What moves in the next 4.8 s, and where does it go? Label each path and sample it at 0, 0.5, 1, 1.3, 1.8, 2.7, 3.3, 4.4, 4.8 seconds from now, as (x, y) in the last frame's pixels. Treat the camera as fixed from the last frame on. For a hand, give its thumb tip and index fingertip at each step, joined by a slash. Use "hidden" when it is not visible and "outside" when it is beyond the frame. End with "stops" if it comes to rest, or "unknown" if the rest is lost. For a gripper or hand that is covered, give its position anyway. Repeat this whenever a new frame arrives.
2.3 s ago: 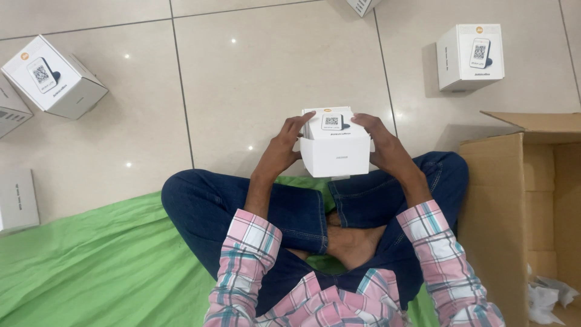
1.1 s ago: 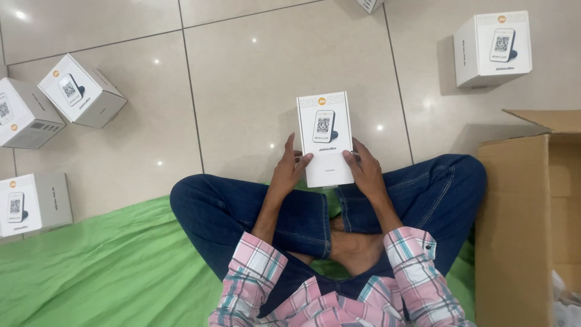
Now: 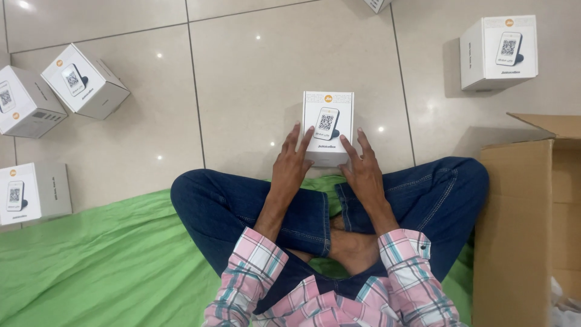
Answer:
white product box with QR picture: (328, 127) (325, 122) (256, 134) (162, 146) (24, 185) (55, 169) stops
white product box with QR picture: (498, 53) (498, 53) (498, 53) (498, 53) (498, 53) (498, 53) (482, 58) (326, 98) (321, 120)
left hand: (312, 166)/(307, 127) (303, 153)/(310, 134) (290, 153)/(304, 114) (218, 152)/(222, 111) (96, 188)/(65, 174) (301, 159)/(295, 129) (305, 157)/(299, 127) (303, 133)/(286, 115) (281, 117)/(283, 113)
right hand: (341, 168)/(344, 137) (344, 156)/(340, 139) (312, 153)/(302, 138) (254, 190)/(247, 166) (247, 239)/(240, 224) (287, 208)/(282, 204) (440, 97)/(484, 63) (372, 108)/(388, 93) (345, 137)/(340, 144)

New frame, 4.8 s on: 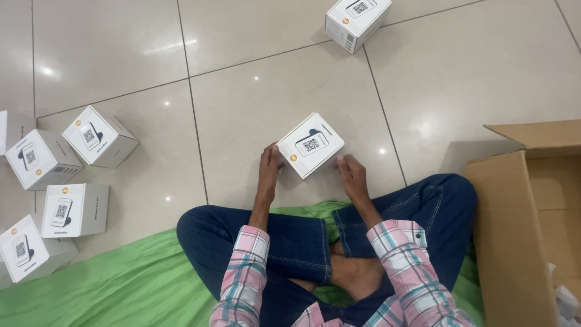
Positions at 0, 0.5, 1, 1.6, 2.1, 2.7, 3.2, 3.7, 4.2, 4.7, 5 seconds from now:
white product box with QR picture: (310, 146) (296, 147) (311, 152) (310, 155) (316, 152) (318, 157) (319, 161) (321, 160) (313, 160) stops
left hand: (274, 147)/(276, 143) (259, 150)/(259, 148) (303, 169)/(287, 147) (309, 177)/(289, 175) (295, 187)/(305, 163) (301, 160)/(295, 157) (298, 154)/(294, 155) (284, 106)/(282, 111) (274, 124)/(283, 117) (297, 174)/(280, 155) (301, 174)/(285, 156)
right hand: (335, 160)/(331, 167) (356, 159)/(348, 162) (331, 167)/(334, 156) (335, 171)/(330, 177) (348, 175)/(332, 176) (317, 191)/(321, 170) (309, 191)/(320, 170) (305, 189)/(319, 172) (303, 191)/(315, 175) (309, 191)/(313, 178) (314, 181)/(308, 149)

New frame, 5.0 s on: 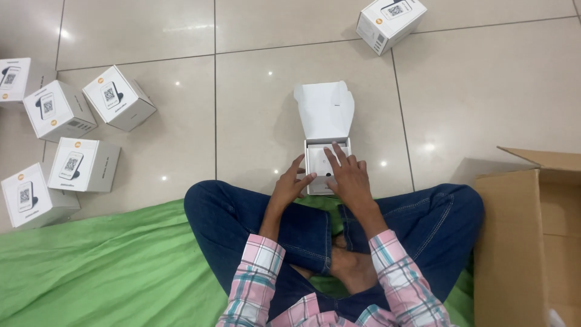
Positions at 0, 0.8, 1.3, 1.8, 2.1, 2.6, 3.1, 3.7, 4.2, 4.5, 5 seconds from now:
white product box with QR picture: (328, 163) (331, 165) (328, 166) (329, 169) (329, 167) (318, 155) stops
white cardboard insert: (324, 162) (327, 167) (389, 145) (395, 169) (376, 163) stops
left hand: (316, 173)/(301, 153) (318, 184)/(299, 147) (320, 182)/(306, 144) (316, 172)/(337, 139) (317, 166)/(334, 136) (352, 187)/(360, 159) (499, 256)/(519, 249) (539, 309)/(552, 308) (475, 315)/(477, 315) (477, 314)/(478, 316) (511, 249)/(528, 232)
right hand: (328, 182)/(327, 149) (336, 186)/(334, 151) (389, 161)/(404, 137) (408, 172)/(396, 167) (395, 167)/(393, 158) (412, 188)/(416, 175) outside (535, 310)/(561, 300) outside outside outside

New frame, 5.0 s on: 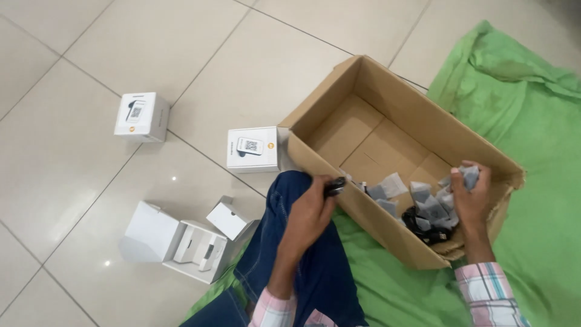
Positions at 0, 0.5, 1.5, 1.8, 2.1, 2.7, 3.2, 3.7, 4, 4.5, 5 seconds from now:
coiled black cable: (334, 186) (172, 273) (193, 243) (194, 243) (183, 243) stops
plastic-wrapped power adapter: (467, 177) (324, 190) (230, 264) (228, 263) (236, 236) (237, 222) (223, 238) (218, 243) (208, 245) (221, 243) (210, 249)
left hand: (333, 197)/(330, 179) (196, 265)/(177, 266) (199, 247)/(191, 237) (203, 250)/(193, 239) (220, 255)/(213, 259) (214, 253)/(208, 252) (219, 245)/(213, 228) (205, 248)/(206, 240) (203, 246)/(204, 250) (220, 255)/(210, 230) (217, 248)/(215, 242)
right hand: (452, 169)/(461, 163) (312, 177)/(306, 171) (231, 265)/(214, 259) (225, 265)/(211, 256) (223, 241)/(227, 217) (238, 209)/(231, 195) (227, 242)/(219, 213) (241, 212)/(238, 202) (222, 240)/(217, 219) (230, 226)/(232, 207) (224, 261)/(208, 238)

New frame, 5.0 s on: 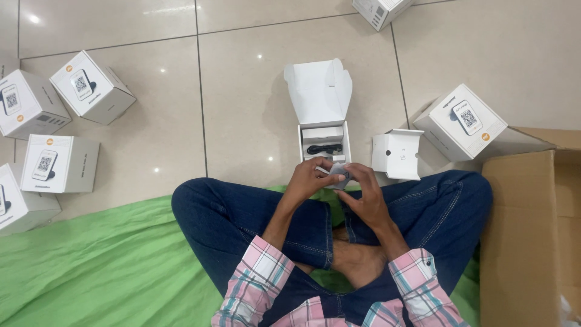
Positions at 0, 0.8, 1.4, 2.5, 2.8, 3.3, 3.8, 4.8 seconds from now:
white cardboard insert: (399, 154) (399, 154) (399, 154) (402, 152) (410, 153) (330, 159) (324, 155) (326, 155)
plastic-wrapped power adapter: (338, 174) (322, 154) (322, 148) (326, 149) (326, 149) hidden hidden hidden
left hand: (342, 178)/(336, 168) (327, 186)/(320, 181) (322, 185)/(318, 180) (341, 188)/(323, 177) (331, 173)/(319, 170) (300, 142)/(300, 119) (297, 132)/(307, 128) (307, 144)/(301, 126)
right hand: (336, 192)/(347, 165) (328, 166)/(327, 144) (329, 158)/(325, 140) (379, 177)/(422, 147) (390, 171)/(427, 149) (348, 180)/(338, 133) (346, 173)/(346, 125) (341, 171)/(330, 129)

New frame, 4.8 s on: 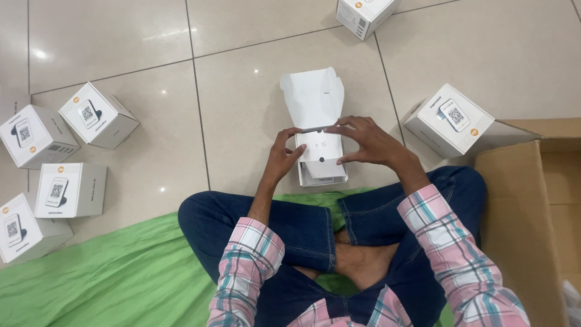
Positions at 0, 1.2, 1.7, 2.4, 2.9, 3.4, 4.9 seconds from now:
white product box with QR picture: (320, 156) (322, 163) (322, 162) (332, 159) (333, 159) (335, 158) (324, 146)
left hand: (305, 147)/(299, 131) (307, 149)/(292, 132) (303, 147)/(291, 123) (309, 173)/(306, 132) (310, 173)/(310, 134) (314, 172)/(311, 135) (311, 167)/(296, 147)
right hand: (339, 169)/(325, 130) (332, 180)/(327, 159) (326, 161)/(336, 139) (351, 164)/(345, 125) (352, 159)/(345, 123) (360, 163)/(347, 125) (344, 163)/(349, 152)

